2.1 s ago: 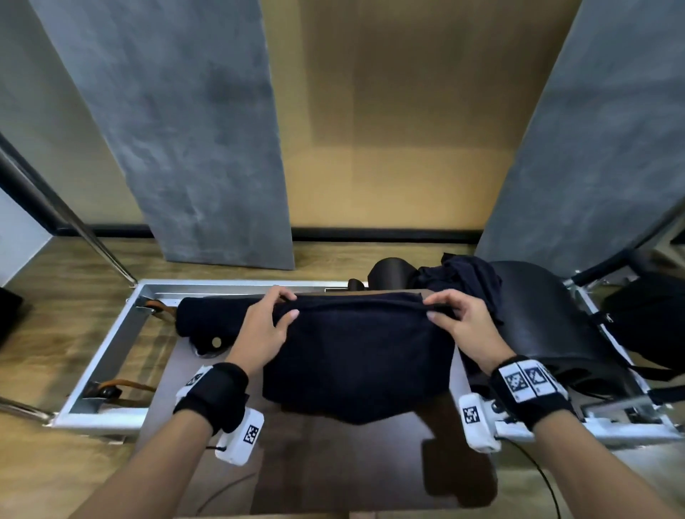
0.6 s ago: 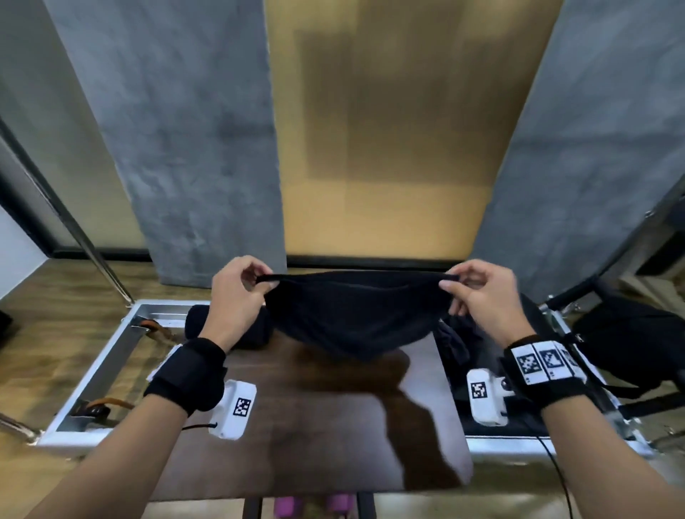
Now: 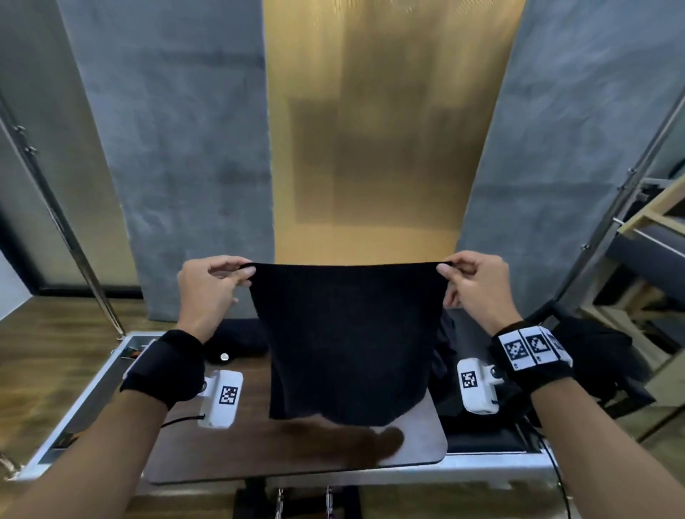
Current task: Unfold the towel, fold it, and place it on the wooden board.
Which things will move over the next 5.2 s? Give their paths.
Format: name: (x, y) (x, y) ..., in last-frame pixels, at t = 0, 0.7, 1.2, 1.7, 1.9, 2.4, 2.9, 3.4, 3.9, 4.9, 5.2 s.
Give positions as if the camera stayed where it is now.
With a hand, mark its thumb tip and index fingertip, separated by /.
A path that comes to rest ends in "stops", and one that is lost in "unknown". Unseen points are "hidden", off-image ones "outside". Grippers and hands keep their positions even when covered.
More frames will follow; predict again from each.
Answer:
dark navy towel: (350, 340) (347, 324) (340, 371) (340, 334) (337, 388) (337, 391) (343, 389) (351, 393) (348, 391) stops
left hand: (251, 267)/(250, 264) (238, 295)/(239, 294) (242, 289)/(245, 292) (247, 347)/(252, 347) (249, 393)/(252, 397) (270, 351)/(271, 356) (332, 384)/(333, 388) (334, 407)/(332, 388) (323, 467)/(325, 456) (324, 439)/(317, 443) (323, 446)/(315, 437)
right hand: (442, 267)/(442, 270) (448, 290)/(447, 297) (438, 285)/(435, 291) (433, 350)/(428, 351) (425, 391)/(422, 398) (405, 354)/(405, 361) (393, 384)/(386, 382) (373, 448)/(362, 441) (360, 475)/(358, 440) (374, 433)/(372, 435) (377, 428)/(373, 431)

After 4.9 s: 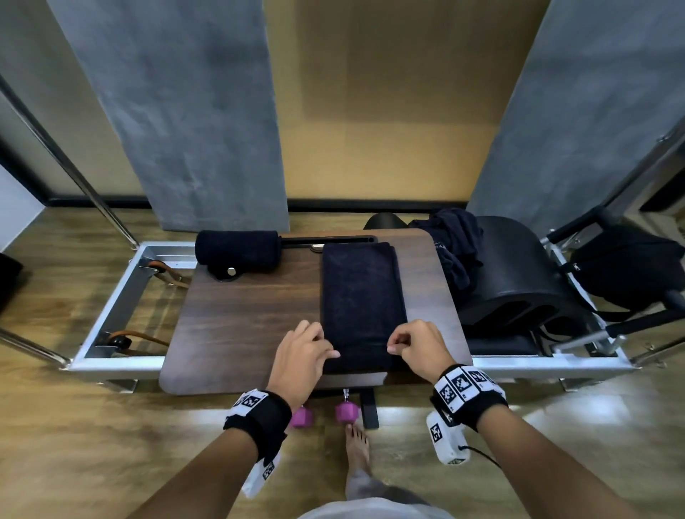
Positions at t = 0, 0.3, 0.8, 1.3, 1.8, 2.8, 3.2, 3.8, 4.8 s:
dark navy towel: (362, 306) (362, 304) (360, 299) (360, 296) (361, 291) (361, 279) (367, 270) (362, 272) (239, 286)
left hand: (339, 355)/(331, 358) (338, 361)/(329, 351) (332, 325)/(325, 334) (343, 333)/(341, 323) (342, 307)/(340, 304) (340, 271)/(335, 261) (342, 238)/(332, 252) (337, 243)/(325, 259) (203, 259)/(195, 273)
right hand: (392, 349)/(390, 351) (395, 344)/(391, 348) (379, 353)/(373, 336) (381, 325)/(376, 321) (379, 319)/(369, 304) (376, 271)/(375, 267) (383, 264)/(391, 249) (379, 246)/(391, 260) (259, 268)/(268, 268)

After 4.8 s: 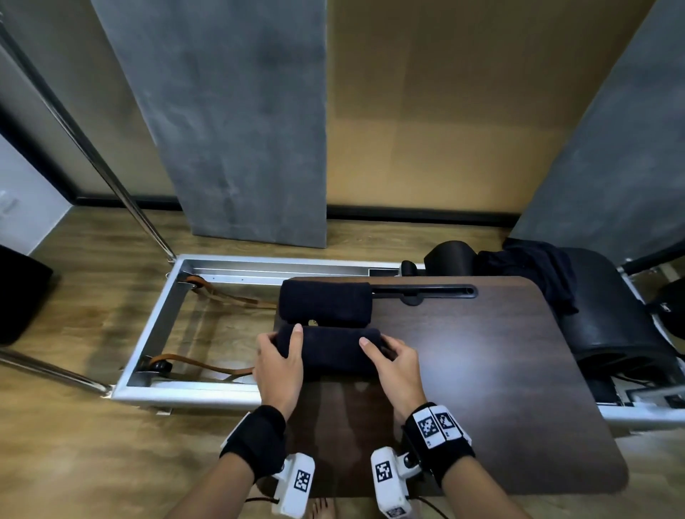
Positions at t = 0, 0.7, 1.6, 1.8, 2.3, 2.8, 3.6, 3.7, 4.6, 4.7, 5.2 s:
dark navy towel: (331, 351) (328, 345) (327, 339) (328, 339) (326, 339) stops
dark navy towel with logo: (535, 265) (535, 265) (535, 265) (535, 265) (535, 265) (535, 265) (535, 265) (535, 265) (535, 265) (535, 265) (578, 261)
left hand: (297, 325)/(284, 337) (287, 318)/(280, 340) (291, 333)/(290, 320) (292, 332)/(290, 320) (286, 338)/(271, 321) (420, 366)/(412, 366) (684, 377)/(675, 387) outside/(681, 378) (581, 270)/(584, 275) (579, 270)/(583, 275) (605, 264)/(588, 255)
right hand: (364, 339)/(369, 335) (365, 324)/(377, 328) (365, 329)/(377, 331) (365, 330)/(378, 331) (370, 329)/(382, 332) (438, 344)/(437, 351) outside/(681, 400) outside (567, 296)/(563, 282) (564, 295)/(561, 283) (621, 242)/(629, 245)

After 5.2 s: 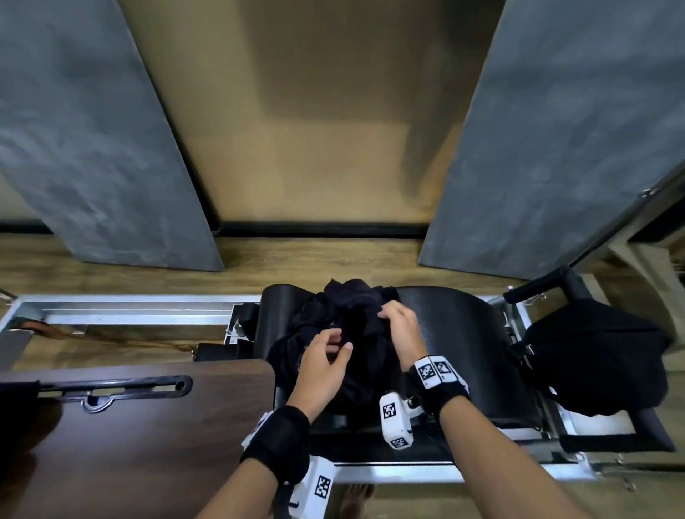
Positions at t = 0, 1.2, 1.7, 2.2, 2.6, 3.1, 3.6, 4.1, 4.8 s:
dark navy towel with logo: (359, 326) outside outside hidden hidden hidden outside outside outside
left hand: (351, 344)/(344, 328) outside unknown
right hand: (380, 312)/(384, 318) outside unknown

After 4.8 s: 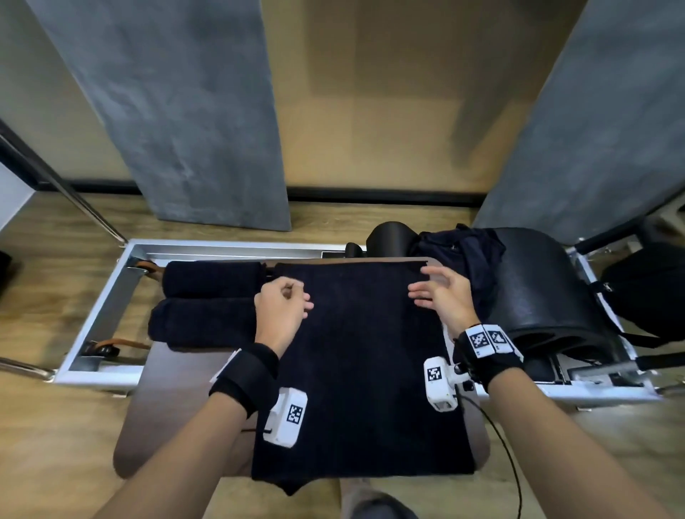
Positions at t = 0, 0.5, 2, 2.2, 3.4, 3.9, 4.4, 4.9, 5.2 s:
dark navy towel with logo: (359, 371) (355, 392) (354, 381) (348, 389) (355, 367) (355, 324) (353, 324) (359, 317) (366, 309)
left hand: (292, 287)/(302, 290) (279, 443)/(274, 449) (274, 388)/(269, 399) (267, 388)/(255, 368) (293, 410)/(281, 386) (275, 270)/(273, 274) (284, 269)/(284, 276) (278, 263)/(282, 248) (262, 267)/(259, 267)
right hand: (426, 293)/(421, 279) (438, 451)/(445, 451) (436, 390)/(443, 390) (442, 389)/(455, 365) (457, 393)/(451, 386) (436, 260)/(436, 259) (415, 268)/(417, 268) (435, 259)/(437, 260) (477, 254)/(484, 256)

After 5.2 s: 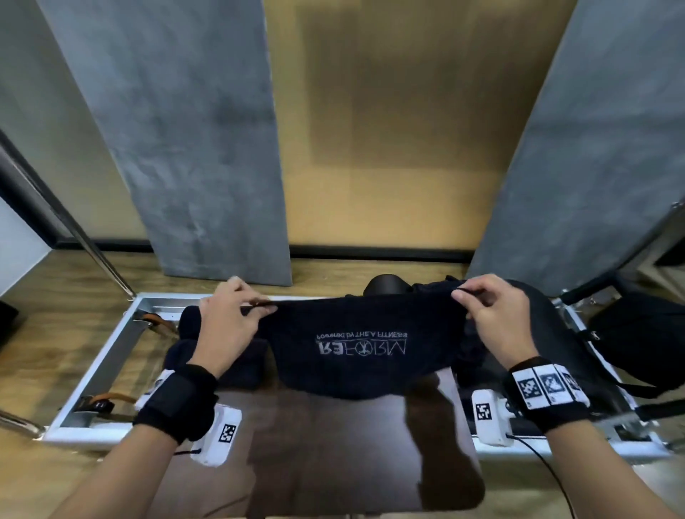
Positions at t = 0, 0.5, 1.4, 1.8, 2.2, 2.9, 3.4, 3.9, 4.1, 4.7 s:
dark navy towel with logo: (362, 344) (363, 343) (346, 350) (345, 397) (346, 425) (350, 412) (348, 411) (348, 411) (346, 415) (345, 432)
left hand: (272, 307)/(270, 306) (221, 276)/(218, 279) (206, 293)/(211, 295) (245, 433)/(250, 451) (288, 418)/(268, 439) (343, 401)/(338, 336) (344, 398)/(335, 336) (319, 451)/(314, 409) outside/(299, 449) (276, 471)/(270, 476)
right hand: (454, 295)/(459, 296) (513, 278)/(518, 282) (493, 299)/(490, 302) (444, 450)/(442, 456) (438, 425)/(437, 434) (396, 344)/(391, 341) (426, 344)/(419, 343) (402, 447)/(394, 437) outside/(380, 467) (431, 486)/(423, 478)

